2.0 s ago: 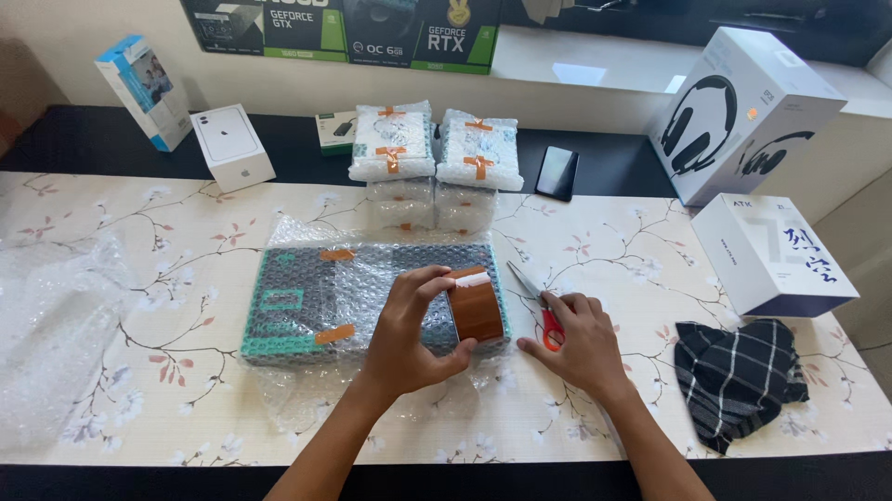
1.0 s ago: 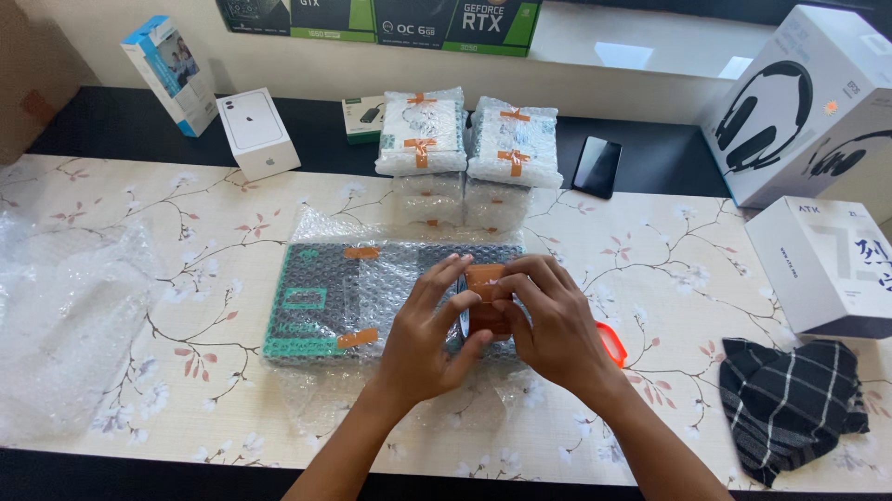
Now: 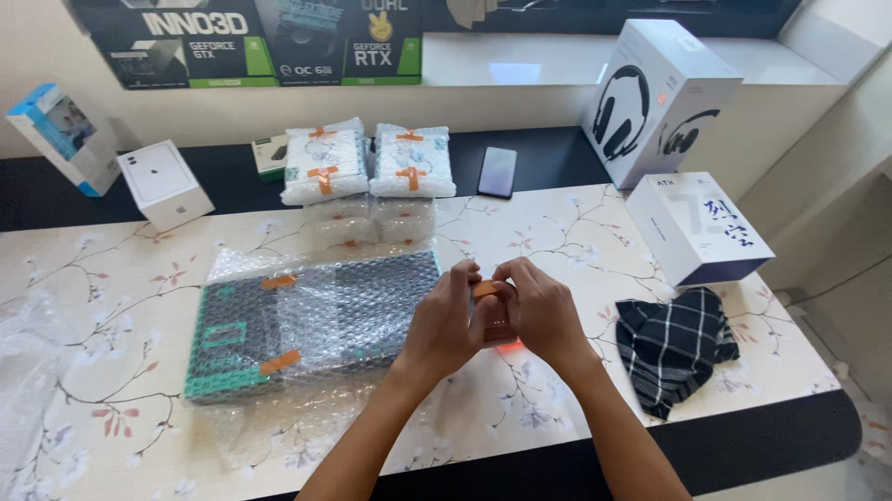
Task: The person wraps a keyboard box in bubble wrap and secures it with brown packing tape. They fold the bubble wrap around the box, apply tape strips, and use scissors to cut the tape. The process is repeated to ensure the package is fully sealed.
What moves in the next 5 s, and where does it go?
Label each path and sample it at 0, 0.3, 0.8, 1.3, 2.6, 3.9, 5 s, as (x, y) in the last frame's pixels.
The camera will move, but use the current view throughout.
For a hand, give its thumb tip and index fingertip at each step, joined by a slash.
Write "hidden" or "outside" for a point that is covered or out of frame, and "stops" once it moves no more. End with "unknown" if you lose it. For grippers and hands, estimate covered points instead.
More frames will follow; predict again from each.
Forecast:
brown packing tape roll: (493, 312) (485, 324) (479, 332) (481, 335) (479, 338) (497, 326) (518, 319)
red-handled scissors: (507, 338) (507, 338) (507, 338) (547, 301) (540, 322) (530, 332) (543, 315)
short strip of brown tape: hidden hidden hidden hidden hidden (469, 268) (497, 272)
left hand: (492, 299)/(476, 271) (485, 301)/(482, 301) (474, 305)/(476, 302) (477, 320)/(477, 311) (478, 345)/(479, 309) (507, 358)/(463, 275) (540, 357)/(491, 281)
right hand: (500, 283)/(502, 281) (490, 290)/(492, 293) (526, 304)/(519, 304) (559, 321)/(560, 305) (570, 348)/(555, 311) (528, 360)/(529, 346) (541, 344)/(541, 297)

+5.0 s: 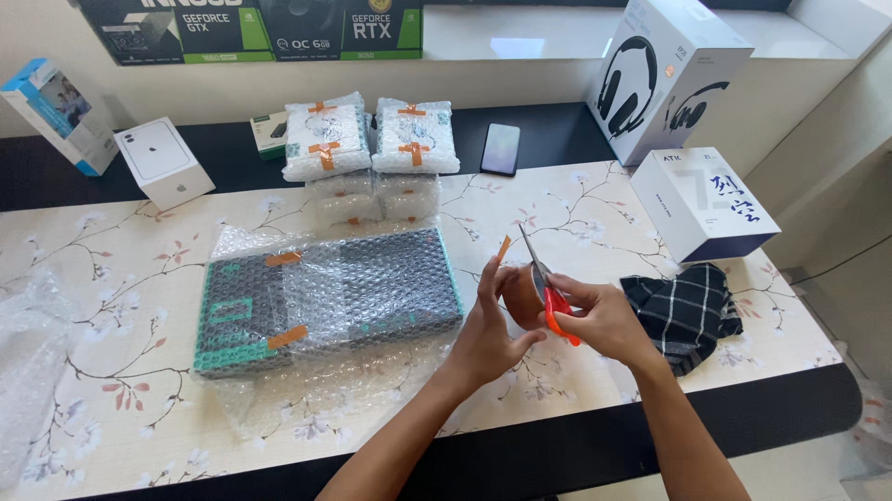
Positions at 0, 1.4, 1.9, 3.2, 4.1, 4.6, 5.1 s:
brown packing tape roll: (523, 296) (559, 290) stops
short strip of brown tape: (503, 248) (481, 286) (402, 338) (417, 303) (423, 259) (429, 258) (432, 259)
left hand: (545, 333)/(497, 256) (468, 318)/(477, 282) (206, 414)/(240, 393) (236, 378)/(233, 366) (228, 353)/(227, 351) (316, 351)/(310, 339) (316, 329)/(319, 325)
right hand: (546, 320)/(546, 274) (483, 276)/(489, 270) (454, 374)/(411, 344) (427, 339)/(416, 303) (416, 319)/(436, 260) (418, 319)/(442, 258) (419, 320)/(446, 258)

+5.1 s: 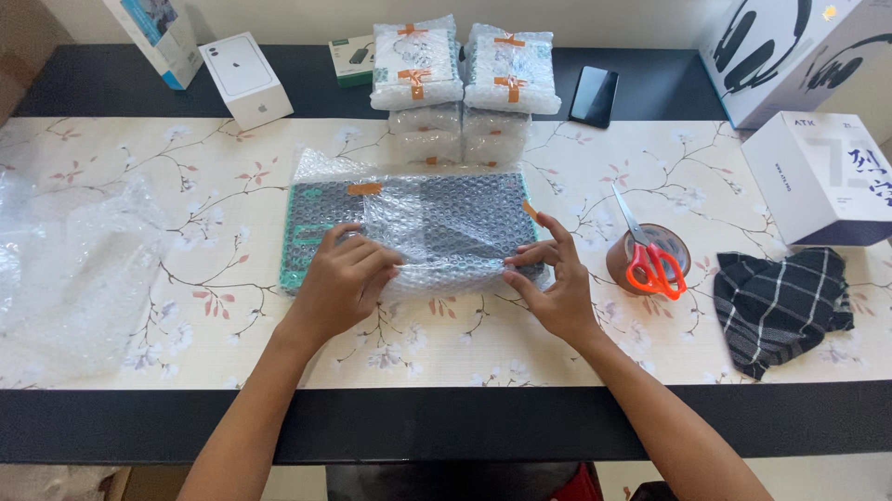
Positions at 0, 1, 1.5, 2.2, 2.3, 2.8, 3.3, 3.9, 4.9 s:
brown packing tape roll: (647, 260) (647, 260) (647, 260) (647, 260) (647, 260) (647, 260) (647, 260) (580, 255) (517, 245)
red-handled scissors: (644, 250) (644, 250) (644, 250) (644, 250) (644, 250) (644, 250) (644, 250) (610, 227) (591, 240)
short strip of brown tape: (530, 210) (440, 280) (421, 282) (421, 281) (423, 282) (421, 278) stops
left hand: (398, 270)/(401, 266) (411, 282)/(403, 275) (413, 278)/(406, 272) (411, 278)/(405, 273) (411, 277)/(405, 272) (410, 277)/(406, 271) (417, 279)/(413, 254) (583, 309)/(561, 207) (520, 289)/(501, 246)
right hand: (503, 274)/(541, 211) (434, 270)/(433, 264) (416, 278)/(418, 273) (418, 266)/(419, 265) (420, 265)/(420, 265) (424, 269)/(424, 268) (527, 238)/(563, 192) (579, 285)/(592, 203) (588, 234)/(601, 212)

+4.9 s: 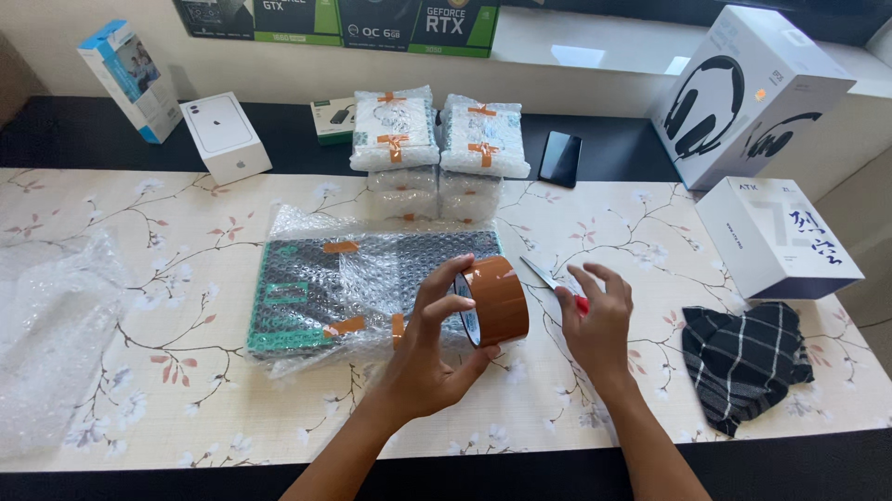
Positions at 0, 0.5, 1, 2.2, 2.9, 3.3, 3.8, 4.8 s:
brown packing tape roll: (492, 301) (461, 277) (454, 278) (452, 283) (543, 299) (557, 302) (556, 317) (569, 328)
red-handled scissors: (563, 292) (591, 305) (591, 305) (591, 305) (591, 305) (591, 305) (591, 305) (657, 330)
left hand: (496, 346)/(476, 305) (465, 320)/(450, 298) (467, 313)/(448, 293) (471, 320)/(453, 265) (545, 278)/(548, 273) (557, 275)/(557, 275) (550, 284)/(551, 284) (571, 331)/(571, 298)
right hand: (559, 287)/(571, 266) (495, 291)/(498, 279) (489, 290)/(496, 268) (486, 283)/(479, 282) (573, 276)/(570, 280) (582, 278)/(579, 278) (626, 264)/(628, 249) (693, 371)/(664, 320)

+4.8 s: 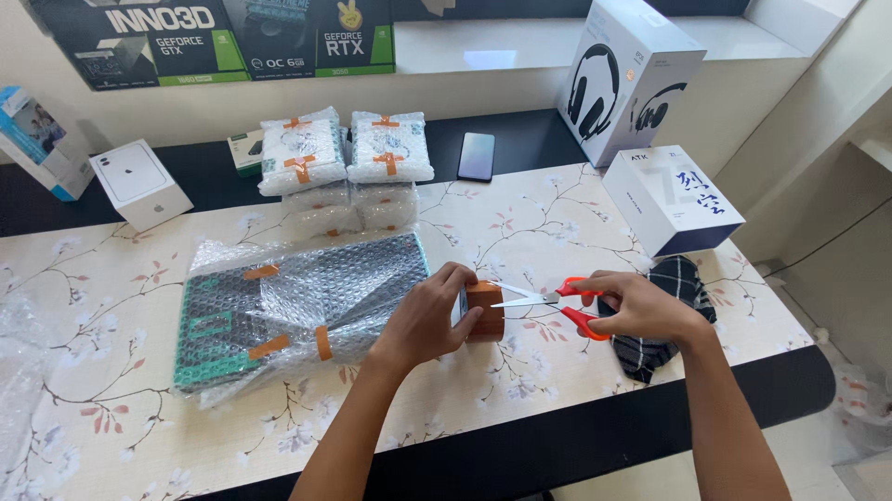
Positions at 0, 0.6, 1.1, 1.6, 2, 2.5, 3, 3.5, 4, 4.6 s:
brown packing tape roll: (482, 312) (482, 313) (481, 309) (519, 294) (510, 284) stops
red-handled scissors: (553, 299) (544, 294) (543, 302) (544, 299) (526, 281) stops
short strip of brown tape: hidden hidden (481, 266) (489, 272) (506, 275) (440, 279) (431, 279) (454, 271) (426, 325) (413, 327)
left hand: (478, 314)/(475, 284) (484, 331)/(477, 288) (490, 341)/(471, 268) (534, 323)/(492, 276) (518, 318)/(497, 280) (426, 333)/(432, 289) (422, 331)/(429, 285) (413, 346)/(412, 320) (410, 319)/(411, 309) (408, 320)/(411, 316)
right hand: (589, 330)/(565, 290) (577, 312)/(554, 285) (560, 328)/(546, 306) (542, 325)/(537, 287) (526, 311)/(525, 269) (530, 303)/(522, 280) (440, 275)/(437, 262) (462, 274)/(462, 261) (430, 327)/(423, 323) (421, 326)/(410, 320)

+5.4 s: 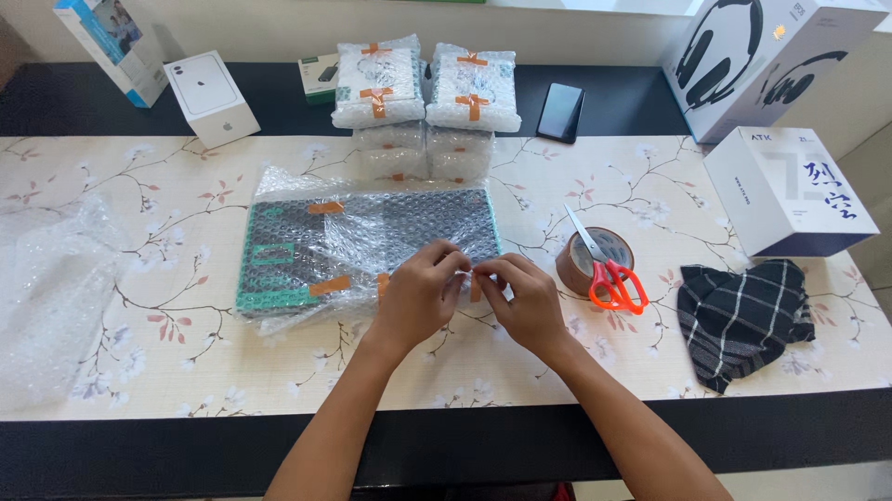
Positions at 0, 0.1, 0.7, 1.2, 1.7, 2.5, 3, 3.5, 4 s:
brown packing tape roll: (595, 262) (595, 262) (595, 262) (587, 257) (531, 253) (346, 226) (372, 242) (382, 248) (375, 264)
red-handled scissors: (602, 269) (602, 269) (602, 269) (588, 238) (562, 239) (450, 234) (461, 227) stops
left hand: (461, 277)/(470, 270) (458, 273)/(468, 266) (472, 299)/(473, 274) (474, 301)/(478, 273) (513, 329)/(497, 236) (384, 266)/(311, 183) (407, 280)/(365, 205) (416, 283)/(394, 215) (411, 298)/(390, 218)
right hand: (481, 276)/(475, 267) (478, 275)/(472, 267) (477, 269)/(481, 236) (543, 278)/(598, 218) (534, 278)/(566, 201) (450, 237)/(436, 217) (396, 255)/(378, 230) (401, 237)/(395, 243) (407, 241)/(399, 246)

